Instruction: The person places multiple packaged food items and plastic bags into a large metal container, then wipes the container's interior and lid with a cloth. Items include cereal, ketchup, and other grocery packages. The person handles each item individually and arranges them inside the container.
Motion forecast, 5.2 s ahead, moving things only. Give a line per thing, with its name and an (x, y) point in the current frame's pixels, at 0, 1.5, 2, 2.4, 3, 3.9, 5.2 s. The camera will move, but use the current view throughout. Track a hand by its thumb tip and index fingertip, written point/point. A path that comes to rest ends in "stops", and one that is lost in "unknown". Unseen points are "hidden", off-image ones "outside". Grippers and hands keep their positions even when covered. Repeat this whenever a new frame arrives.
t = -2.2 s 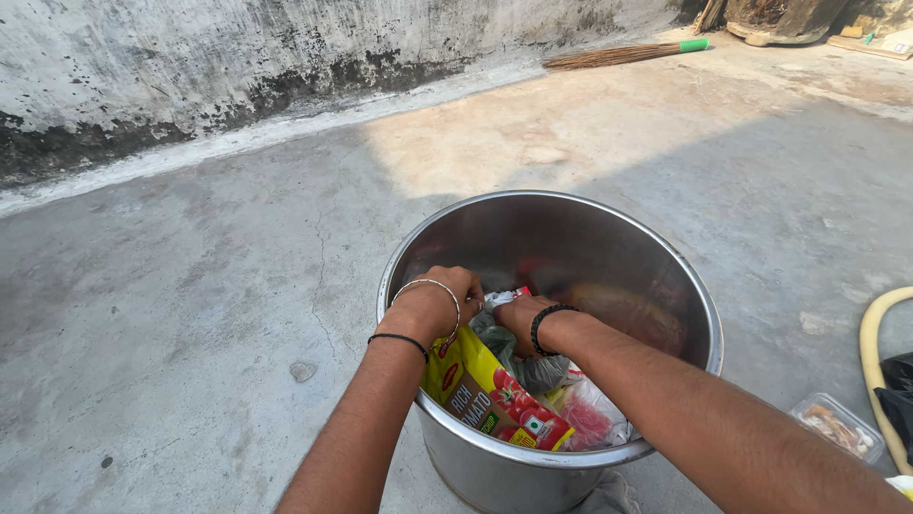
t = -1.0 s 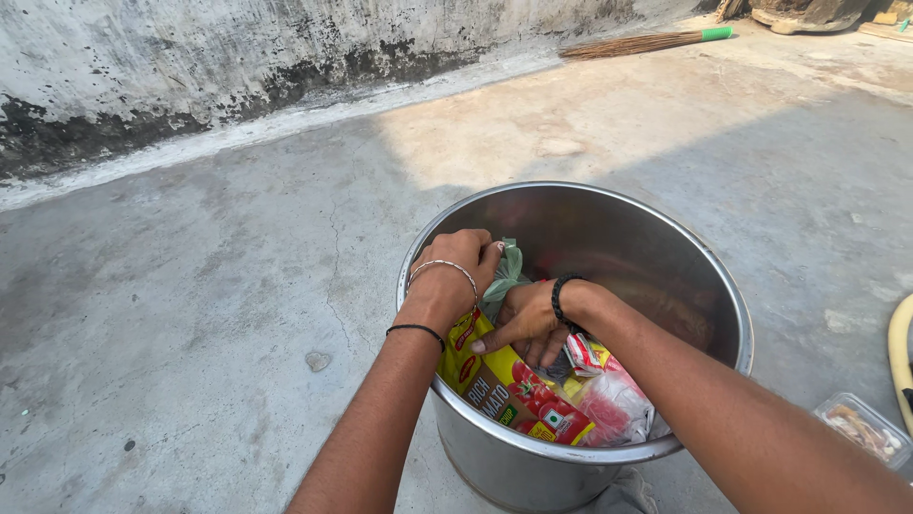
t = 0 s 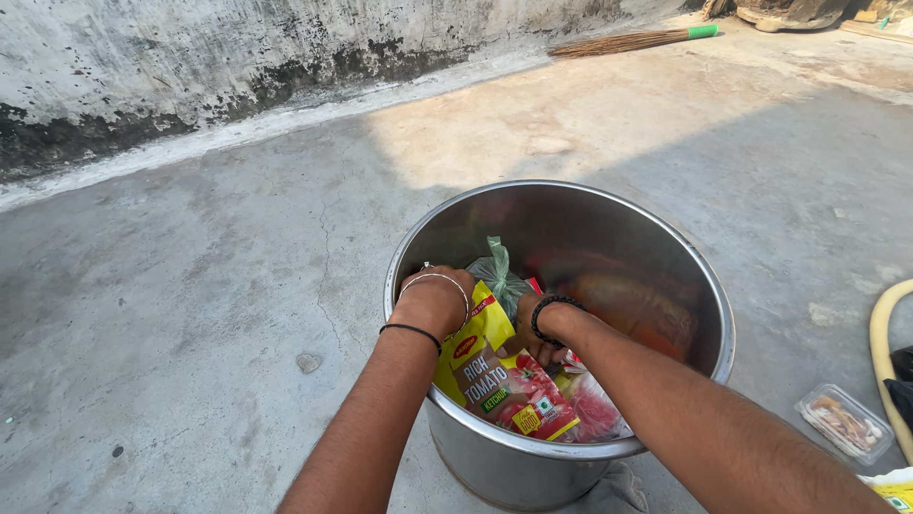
large black plastic bag: (903, 363) (903, 363) (903, 363) (903, 363) (903, 363) (903, 363) outside
small black plastic bag: (902, 398) (902, 398) (902, 398) (902, 398) outside (834, 427) (810, 426)
left hand: (462, 302)/(458, 295) (493, 301)/(494, 235) (744, 286)/(778, 197) (883, 410)/(895, 343) (906, 448)/(906, 394) (827, 406)/(815, 389) outside/(880, 356)
right hand: (502, 359)/(530, 353) (532, 317)/(531, 283) (799, 277)/(817, 239) outside outside (847, 390)/(836, 378) outside

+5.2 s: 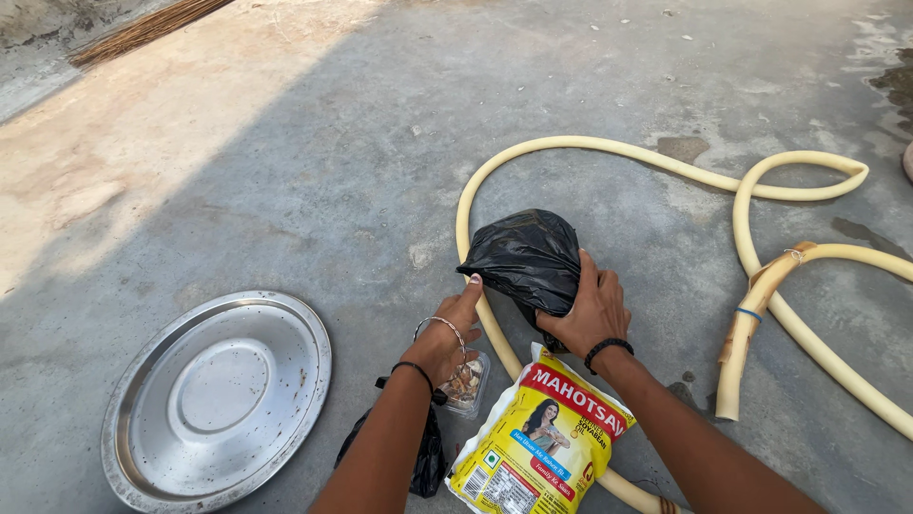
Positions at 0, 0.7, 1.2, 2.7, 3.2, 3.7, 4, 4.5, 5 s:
large black plastic bag: (528, 264) (118, 330) outside outside outside outside outside outside outside
left hand: (476, 279)/(463, 299) outside unknown
right hand: (538, 323)/(583, 254) (193, 434)/(239, 243) outside outside outside outside outside outside outside

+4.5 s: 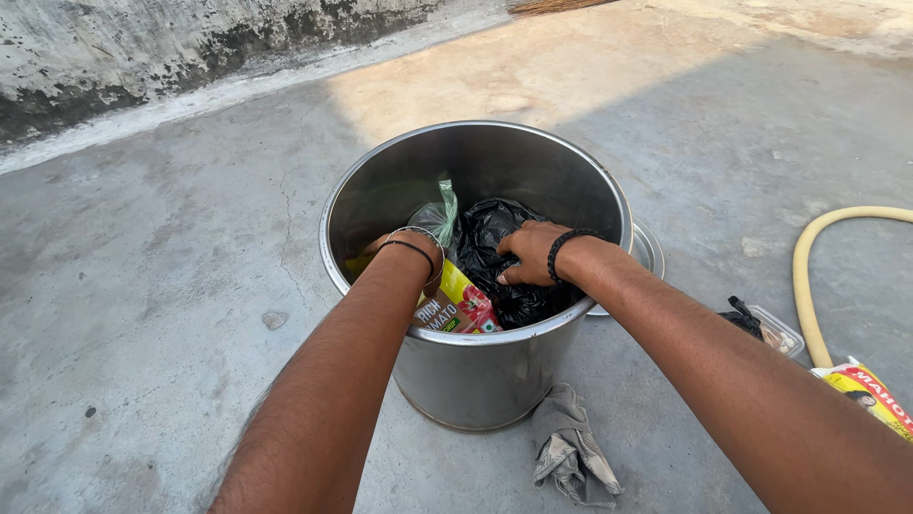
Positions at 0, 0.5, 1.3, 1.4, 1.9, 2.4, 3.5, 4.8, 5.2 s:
yellow tomato ketchup pouch: (454, 306) (433, 301) stops
large black plastic bag: (511, 260) (509, 265) (513, 241) stops
small black plastic bag: (742, 320) (742, 320) (742, 320) (742, 320) (714, 337) (704, 347) (521, 154) (494, 257) (487, 263)
left hand: (426, 297)/(439, 260) (432, 264)/(444, 218) (660, 221)/(662, 152) (691, 258)/(704, 189) (699, 349)/(688, 298) (698, 343)/(685, 294) (500, 65)/(518, 80) (476, 214)/(472, 213) (457, 205)/(457, 212)
right hand: (501, 283)/(500, 254) (497, 243)/(496, 222) (653, 227)/(678, 165) (691, 244)/(723, 196) (714, 332)/(723, 317) (690, 336)/(700, 330) (534, 110)/(505, 58) (512, 220)/(511, 216) (503, 244)/(509, 221)

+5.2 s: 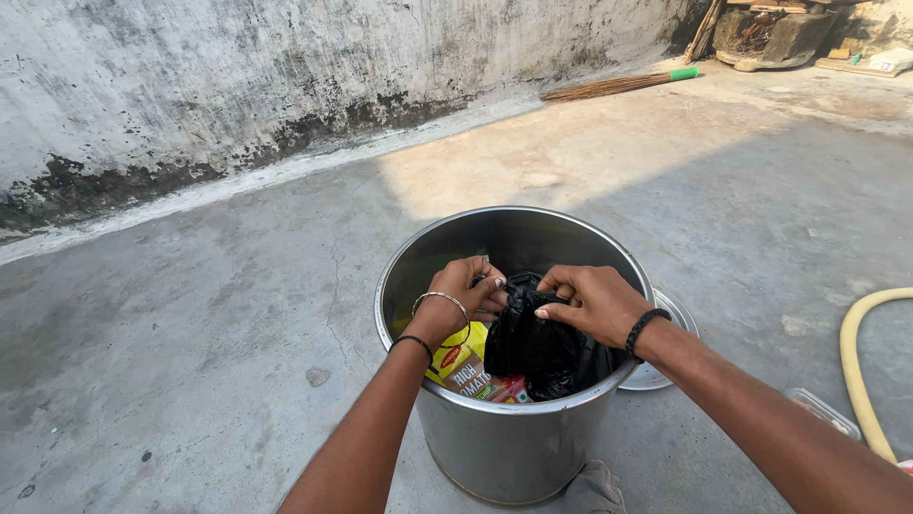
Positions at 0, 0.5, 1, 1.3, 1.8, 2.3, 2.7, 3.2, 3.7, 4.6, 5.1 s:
small black plastic bag: (528, 336) (467, 321) (447, 277) (430, 341) (429, 359) (434, 334) stops
small clear plastic food box: (825, 414) (825, 414) (825, 414) (825, 414) (825, 414) (825, 414) (825, 414) (825, 414) (804, 416) (785, 407) (827, 281)
left hand: (500, 279)/(500, 285) (441, 233)/(444, 229) (427, 239)/(432, 230) (443, 245)/(449, 237) (449, 252)/(455, 253) (455, 262)/(457, 227) (637, 251)/(651, 194) (832, 455)/(805, 418) (783, 424)/(745, 398) (778, 423)/(750, 403) (796, 329)/(771, 275)
right hand: (543, 317)/(549, 295) (475, 298)/(473, 269) (471, 273)/(480, 256) (427, 315)/(422, 310) (416, 358)/(422, 317) (464, 320)/(471, 285) (677, 257)/(672, 235) (897, 459)/(901, 441) (825, 439)/(849, 430) (805, 421)/(812, 431) (878, 295)/(875, 296)

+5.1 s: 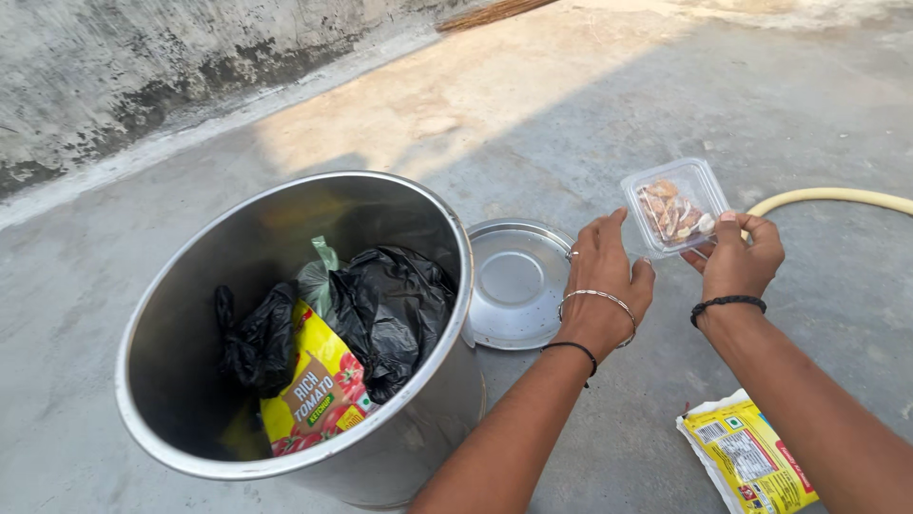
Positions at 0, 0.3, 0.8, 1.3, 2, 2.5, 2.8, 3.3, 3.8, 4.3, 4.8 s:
small clear plastic food box: (676, 207) (438, 175) (325, 393) (306, 408) stops
yellow Mahotsav oil pouch: (749, 457) (749, 457) (749, 457) (749, 457) (749, 457) (777, 460) (755, 444) (754, 443) (760, 440) (778, 428) (713, 309)
left hand: (642, 267)/(616, 211) (340, 129)/(341, 100) (279, 275)/(288, 261) (295, 292)/(303, 282) (418, 236)/(392, 166) (731, 421)/(696, 370) (685, 430)/(668, 431) (685, 428)/(672, 432) (687, 428)/(675, 432) (695, 416)/(676, 419) (619, 262)/(604, 277)
right hand: (728, 215)/(727, 216) (502, 153)/(498, 165) (363, 349)/(373, 349) (343, 364)/(361, 363) (474, 231)/(472, 199) (809, 389)/(807, 382) (827, 429)/(849, 425) (834, 418)/(831, 432) (841, 418)/(835, 427) (869, 391)/(862, 404) (828, 247)/(799, 264)

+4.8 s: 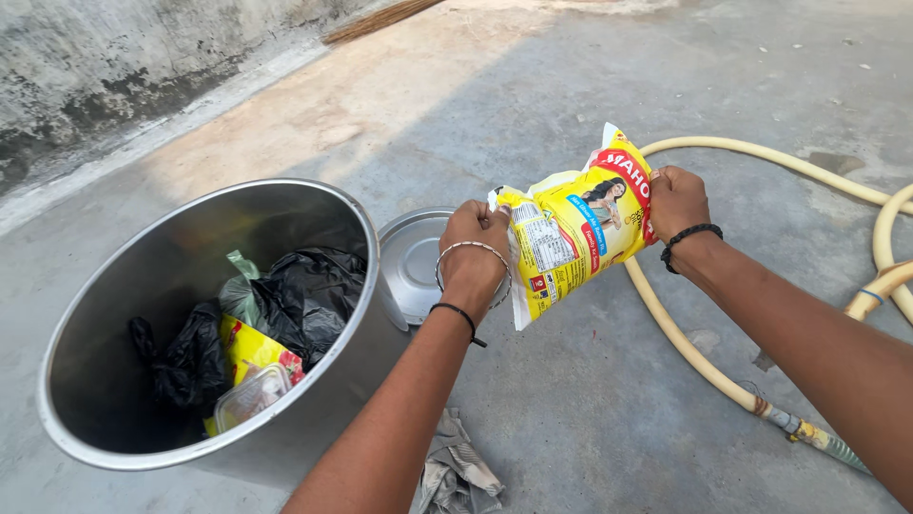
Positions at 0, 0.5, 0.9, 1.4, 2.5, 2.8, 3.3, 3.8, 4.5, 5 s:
yellow Mahotsav oil pouch: (573, 226) (230, 188) (232, 285) (273, 313) (276, 323) (249, 325) stops
grey cloth rag: (456, 468) (456, 468) (456, 468) (456, 468) (456, 468) (456, 468) (456, 468) (437, 471) (361, 201) (297, 180)
left hand: (506, 210)/(499, 225) (121, 155)/(133, 172) (159, 285)/(156, 284) (204, 310)/(206, 300) (259, 343)/(223, 322) (263, 338)/(208, 257) (374, 323)/(336, 278) (368, 338)/(329, 299) (167, 289)/(107, 257) (92, 260)/(85, 267)
right hand: (656, 174)/(642, 192) (395, 100)/(383, 121) (326, 208)/(337, 215) (340, 252)/(355, 246) (290, 335)/(295, 259) (290, 305)/(284, 235) (409, 291)/(424, 263) (447, 496)/(428, 443) (365, 221)/(362, 173) (301, 187)/(315, 166)

